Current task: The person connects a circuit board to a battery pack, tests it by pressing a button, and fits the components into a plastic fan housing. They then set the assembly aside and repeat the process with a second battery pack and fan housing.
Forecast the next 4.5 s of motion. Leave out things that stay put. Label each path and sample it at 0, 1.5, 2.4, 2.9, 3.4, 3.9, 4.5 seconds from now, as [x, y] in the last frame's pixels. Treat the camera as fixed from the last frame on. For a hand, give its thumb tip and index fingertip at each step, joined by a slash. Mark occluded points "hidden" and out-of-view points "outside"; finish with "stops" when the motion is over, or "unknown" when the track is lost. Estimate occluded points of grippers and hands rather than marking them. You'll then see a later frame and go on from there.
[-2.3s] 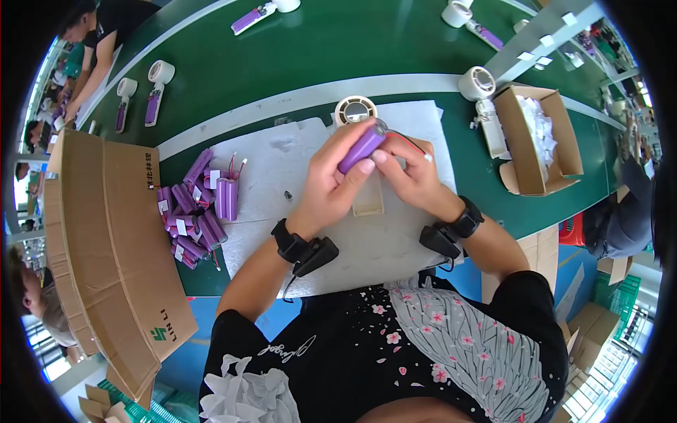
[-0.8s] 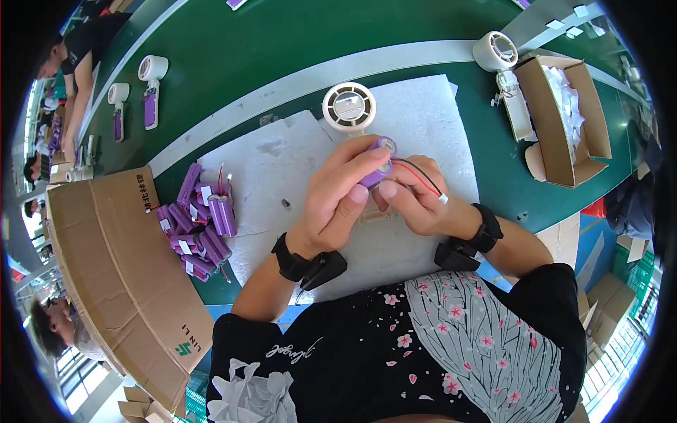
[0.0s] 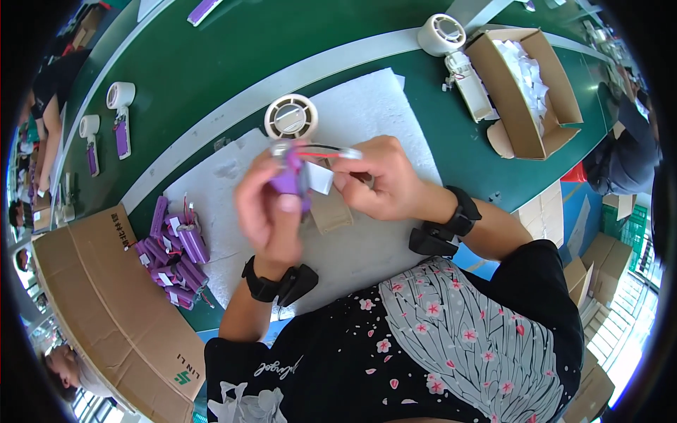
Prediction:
purple battery pack: [291, 178] [348, 187] [345, 189] [344, 192] [352, 162] [356, 176] [355, 167]
white plastic fan housing: [307, 153] [330, 149] [324, 152] [314, 149] [301, 157] stops
small green circuit board: hidden [304, 183] [302, 182] [297, 184] [288, 181] [283, 178] [289, 179]
left hand: [295, 203]/[280, 161] [308, 191]/[307, 179] [299, 194]/[306, 177] [298, 194]/[303, 181] [299, 190]/[299, 176] [297, 182]/[299, 178] [294, 190]/[296, 172]
right hand: [337, 179]/[336, 182] [333, 181]/[322, 178] [336, 185]/[319, 178] [334, 190]/[317, 179] [331, 178]/[332, 168] [334, 188]/[335, 187] [325, 173]/[316, 168]

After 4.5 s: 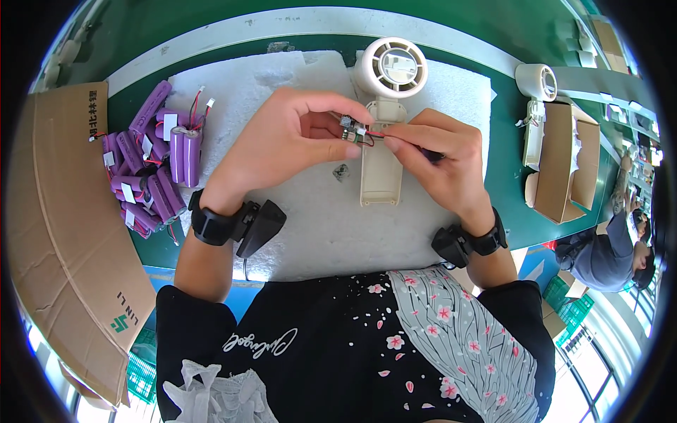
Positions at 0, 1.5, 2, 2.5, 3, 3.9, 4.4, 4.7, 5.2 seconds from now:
purple battery pack: [432, 154] [424, 144] [422, 144] [430, 141] [425, 148] [424, 147] [419, 146] [423, 179] [423, 162]
white plastic fan housing: [387, 114] [387, 114] [387, 114] [388, 114] [382, 117] [381, 118] [379, 119] [371, 109] [364, 103]
small green circuit board: [354, 130] [382, 121] [388, 121] [387, 117] [383, 129] [376, 126] [374, 132] [368, 123] [361, 116]
left hand: [355, 145]/[365, 126] [349, 137]/[373, 111] [351, 135]/[374, 116] [368, 138]/[380, 104] [367, 145]/[384, 113] [362, 138]/[380, 111] [351, 139]/[381, 122] [346, 133]/[374, 110] [341, 128]/[369, 101]
right hand: [395, 143]/[389, 133] [382, 137]/[392, 105] [383, 135]/[386, 102] [392, 126]/[400, 107] [390, 138]/[393, 119] [390, 134]/[394, 117] [385, 157]/[396, 135] [435, 221]/[392, 134] [448, 218]/[388, 125]

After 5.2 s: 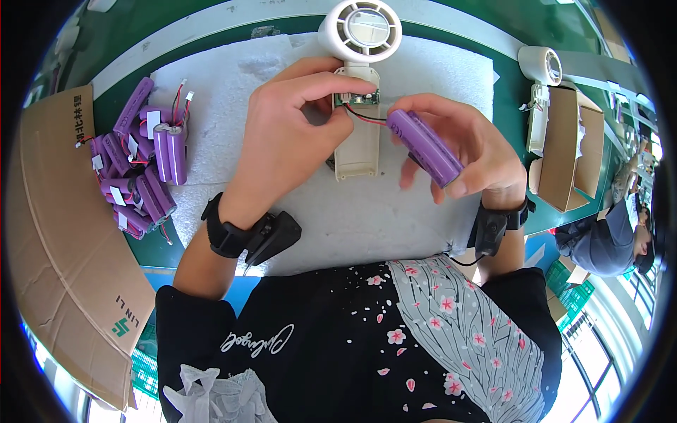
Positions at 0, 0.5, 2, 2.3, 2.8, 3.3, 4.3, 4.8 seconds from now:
purple battery pack: [424, 147] [416, 174] [366, 151] [366, 148] [365, 145] [365, 149] outside outside
white plastic fan housing: [359, 85] [362, 91] [363, 93] [362, 91] [362, 86] [364, 89] outside outside
purple battery pack: [170, 153] [170, 153] [170, 153] [170, 153] [170, 153] [170, 153] [213, 193] [252, 125]
white plastic fan housing: hidden hidden hidden hidden hidden hidden outside [363, 36]
small green circuit board: hidden hidden hidden hidden hidden hidden outside [380, 68]
left hand: [335, 113]/[364, 83] [344, 120]/[371, 92] [347, 147]/[369, 100] [351, 143]/[367, 96] [351, 139]/[355, 95] [357, 140]/[373, 90] [239, 134]/[247, 113] [291, 67]/[302, 52]
right hand: [452, 208]/[385, 108] [431, 226]/[396, 101] [373, 177]/[376, 131] [370, 172]/[369, 119] [363, 171]/[361, 105] [374, 182]/[365, 123] outside [413, 99]/[416, 79]

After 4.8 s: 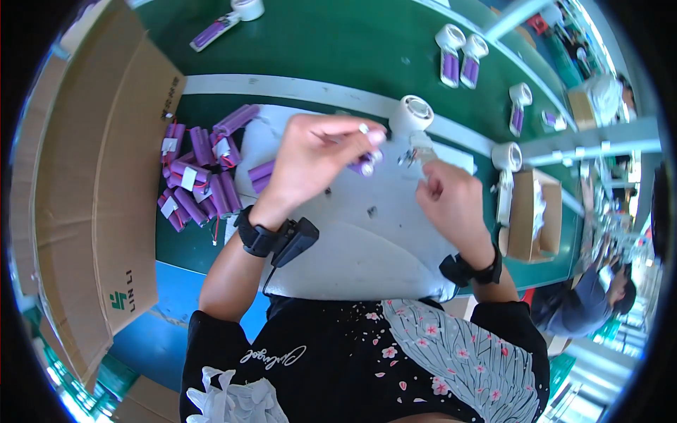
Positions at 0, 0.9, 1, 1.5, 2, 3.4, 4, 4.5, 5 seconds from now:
purple battery pack: [363, 162] [427, 195] [428, 200] [431, 199] [412, 224] [403, 225] [429, 220] [426, 215] [422, 219]
white plastic fan housing: [418, 135] [409, 179] [408, 179] [400, 189] stops
small green circuit board: [407, 158] [382, 192] [374, 195] [378, 197] [369, 208] [374, 208] [375, 196] [371, 201] [374, 192]
left hand: [381, 141]/[383, 136] [384, 205]/[385, 188] [382, 204]/[385, 188] [376, 204]/[391, 191] [366, 218]/[377, 206] [372, 217]/[381, 208] [376, 215]/[381, 206] [372, 215]/[378, 206] [367, 209]/[385, 194]
right hand: [424, 180]/[427, 167] [405, 196]/[420, 190] [405, 201]/[419, 194] [406, 204]/[421, 195] [390, 218]/[402, 213] [387, 220]/[391, 212] [398, 216]/[401, 208] [395, 210]/[395, 202] [391, 216]/[393, 210]

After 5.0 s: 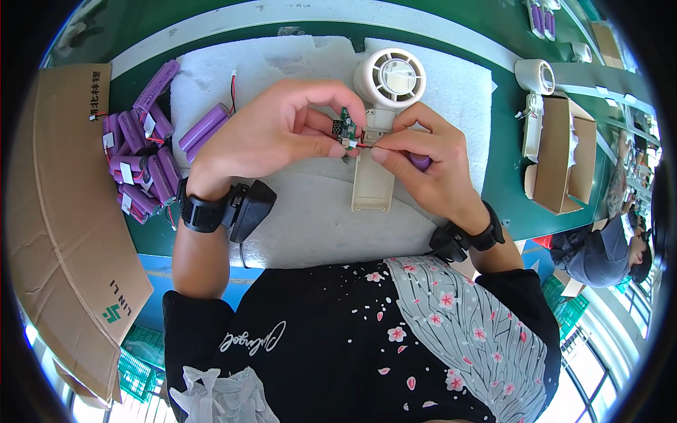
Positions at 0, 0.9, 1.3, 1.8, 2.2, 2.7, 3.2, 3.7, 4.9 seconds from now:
purple battery pack: [420, 161] [419, 160] [418, 163] [418, 156] [416, 147] [415, 151] [419, 159] [416, 165] [431, 163]
small green circuit board: [346, 127] [360, 120] [366, 124] [378, 131] [380, 125] [381, 128] [381, 135] [378, 143] [380, 142]
left hand: [339, 152]/[362, 128] [342, 151]/[360, 119] [347, 146]/[375, 119] [347, 142]/[384, 116] [344, 140]/[371, 117] [342, 137]/[367, 123] [345, 143]/[367, 126] [352, 160]/[368, 130] [353, 138]/[382, 134]
right hand: [377, 155]/[379, 148] [376, 155]/[378, 147] [377, 156]/[378, 149] [381, 145]/[393, 123] [377, 143]/[394, 117] [375, 143]/[388, 113] [380, 147]/[390, 127] [384, 155]/[390, 137] [411, 184]/[395, 131]

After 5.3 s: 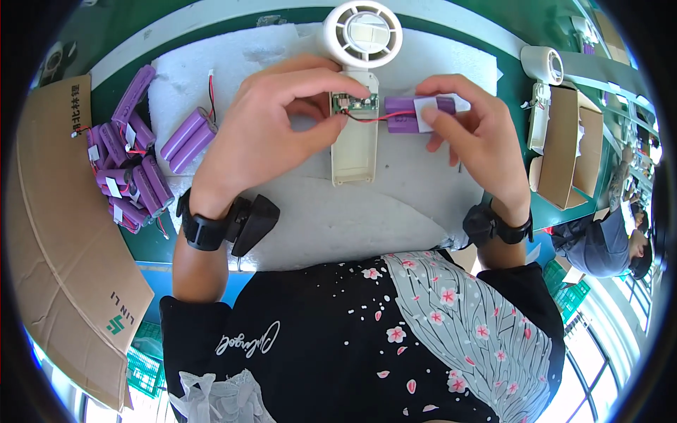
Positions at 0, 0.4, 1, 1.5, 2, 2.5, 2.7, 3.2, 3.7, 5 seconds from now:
purple battery pack: [419, 114] [407, 125] [393, 119] [387, 112] [413, 118] [401, 177] [412, 175] [414, 168] [363, 164] [365, 152]
white plastic fan housing: [358, 87] [357, 95] [351, 95] [340, 91] [357, 90] stops
small green circuit board: [354, 103] [354, 113] [346, 109] [337, 101] [354, 103] [350, 105] [354, 105] [362, 104] [365, 104] [359, 108]
white adhesive backing paper: [426, 113] [419, 125] [408, 118] hidden hidden hidden hidden hidden hidden hidden
left hand: [335, 117]/[363, 98] [335, 125]/[360, 102] [327, 125]/[348, 103] [319, 117]/[340, 93] [331, 117]/[350, 92] [332, 120]/[354, 93] [336, 125]/[356, 96] [341, 123]/[362, 93] [339, 126]/[366, 98] [340, 136]/[366, 96]
right hand: [427, 128]/[423, 100] [422, 143]/[427, 131] [418, 141]/[424, 135] [412, 136]/[417, 127] [559, 141]/[569, 124] [399, 181]/[376, 130] [421, 188]/[378, 122] [429, 224]/[394, 120] [372, 196]/[362, 131] [373, 184]/[384, 168]

